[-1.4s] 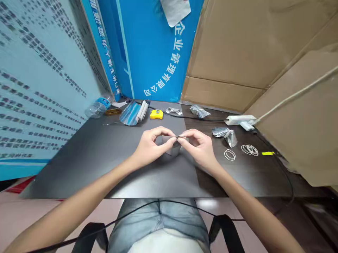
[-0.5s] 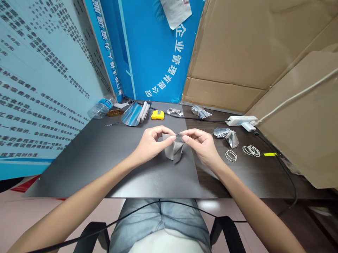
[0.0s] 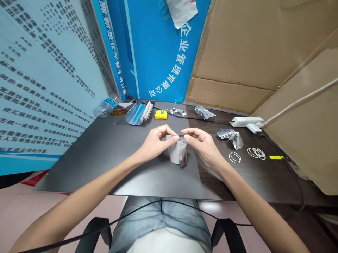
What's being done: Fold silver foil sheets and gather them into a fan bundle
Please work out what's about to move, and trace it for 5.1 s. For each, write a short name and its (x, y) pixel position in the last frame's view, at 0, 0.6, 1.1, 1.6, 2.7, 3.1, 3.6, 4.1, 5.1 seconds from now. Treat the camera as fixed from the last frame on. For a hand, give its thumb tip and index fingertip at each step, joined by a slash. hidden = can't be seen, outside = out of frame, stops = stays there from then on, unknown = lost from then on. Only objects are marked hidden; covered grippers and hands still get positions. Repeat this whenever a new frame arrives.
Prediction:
silver foil sheet: (178, 150) (181, 155) (175, 158) (176, 159) (177, 156) stops
left hand: (180, 138)/(176, 139) (180, 139)/(175, 139) (172, 144)/(172, 144) (173, 147)/(172, 150) (180, 164)/(176, 149) (180, 163)/(175, 151) (181, 163)/(175, 152) (181, 163)/(176, 153) (181, 162)/(177, 144)
right hand: (184, 137)/(182, 134) (178, 140)/(178, 140) (177, 153)/(174, 154) (177, 154)/(175, 155) (185, 163)/(179, 154) (192, 176)/(186, 170) (176, 190)/(176, 173) (176, 190)/(174, 174) (187, 175)/(178, 163)

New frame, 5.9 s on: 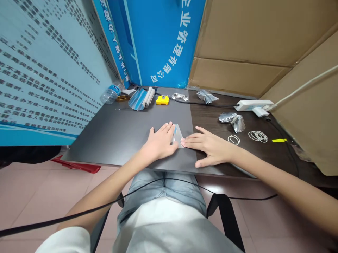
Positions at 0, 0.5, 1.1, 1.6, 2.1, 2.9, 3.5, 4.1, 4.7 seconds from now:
silver foil sheet: (177, 136) (178, 134) (177, 134) (171, 129) (173, 133) (169, 160) (171, 121) (174, 119) (176, 123)
left hand: (177, 141)/(177, 127) (184, 141)/(178, 125) (184, 141)/(173, 122) (187, 145)/(182, 130) (193, 175)/(179, 140) (163, 177)/(174, 175) (179, 111)/(177, 112) (179, 105)/(179, 106) (177, 108)/(179, 110)
right hand: (194, 168)/(181, 145) (201, 135)/(187, 143) (192, 129)/(181, 135) (187, 130)/(178, 131) (183, 130)/(177, 129) (177, 164)/(180, 160) (179, 117)/(182, 118) (180, 105)/(180, 110) (180, 109)/(181, 113)

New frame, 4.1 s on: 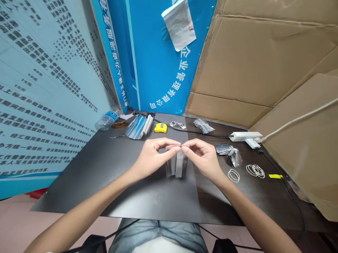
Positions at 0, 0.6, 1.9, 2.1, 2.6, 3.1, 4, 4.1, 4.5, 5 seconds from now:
silver foil sheet: (176, 162) (178, 165) (184, 165) (180, 156) (179, 146) (182, 154) (181, 144) (181, 145) (178, 147) (176, 147)
left hand: (181, 148)/(180, 147) (179, 149)/(180, 149) (181, 169)/(183, 159) (178, 158)/(171, 156) (182, 155)/(175, 159) (181, 153)/(181, 147) (174, 149)/(173, 148) (174, 149)/(173, 150) (172, 153)/(171, 154) (172, 155)/(171, 154)
right hand: (182, 148)/(182, 151) (181, 149)/(182, 153) (181, 160)/(184, 161) (188, 146)/(177, 141) (183, 148)/(184, 140) (179, 156)/(178, 139) (180, 156)/(174, 156) stops

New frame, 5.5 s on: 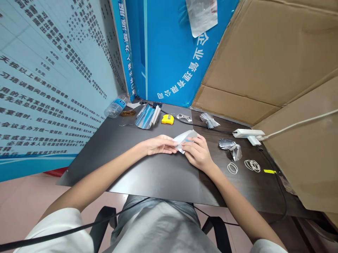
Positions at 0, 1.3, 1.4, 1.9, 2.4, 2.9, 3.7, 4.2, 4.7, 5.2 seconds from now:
silver foil sheet: (185, 139) (185, 135) (185, 135) (185, 134) (187, 133) (185, 136) (185, 135) (185, 135) (185, 135) (185, 131)
right hand: (185, 148)/(183, 150) (182, 144)/(185, 145) (182, 144)/(185, 145) (182, 143)/(186, 144) (184, 143)/(187, 144) (182, 145)/(185, 147) (182, 144)/(186, 146) (182, 144)/(186, 146) (182, 144)/(187, 145) (185, 143)/(194, 132)

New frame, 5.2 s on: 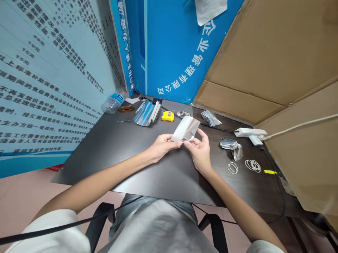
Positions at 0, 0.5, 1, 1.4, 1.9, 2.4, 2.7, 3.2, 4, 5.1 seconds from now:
silver foil sheet: (186, 129) (185, 128) (184, 131) (183, 132) (175, 143) (180, 153) (182, 154) (182, 155) (180, 156) (183, 162)
left hand: (184, 143)/(182, 140) (185, 144)/(183, 139) (185, 144)/(183, 143) (185, 147)/(182, 145) (181, 140)/(178, 139) (186, 148)/(184, 142) (186, 146)/(183, 142) (185, 145)/(182, 144) (184, 144)/(181, 144) (184, 147)/(182, 148)
right hand: (185, 142)/(195, 130) (184, 143)/(184, 143) (182, 146)/(183, 146) (185, 145)/(184, 149) (179, 150)/(181, 156) (185, 147)/(187, 147) (188, 147)/(188, 144) (188, 147)/(183, 146) (185, 149)/(179, 147) (180, 151)/(184, 150)

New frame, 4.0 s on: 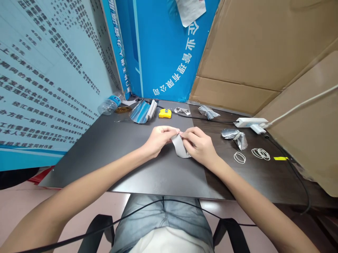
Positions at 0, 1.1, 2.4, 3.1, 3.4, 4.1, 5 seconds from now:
silver foil sheet: (181, 146) (184, 152) (182, 132) (185, 140) (187, 138) (185, 139) (185, 143)
left hand: (183, 131)/(181, 133) (183, 135)/(181, 138) (175, 127)/(175, 125) (166, 141)/(181, 139) (175, 139)/(183, 137) (182, 137)/(179, 139) (186, 132)/(181, 135)
right hand: (186, 139)/(179, 138) (180, 138)/(184, 140) (190, 129)/(192, 126) (194, 140)/(190, 140) (193, 136)/(194, 134) (193, 135)/(196, 131) (188, 138)/(188, 132)

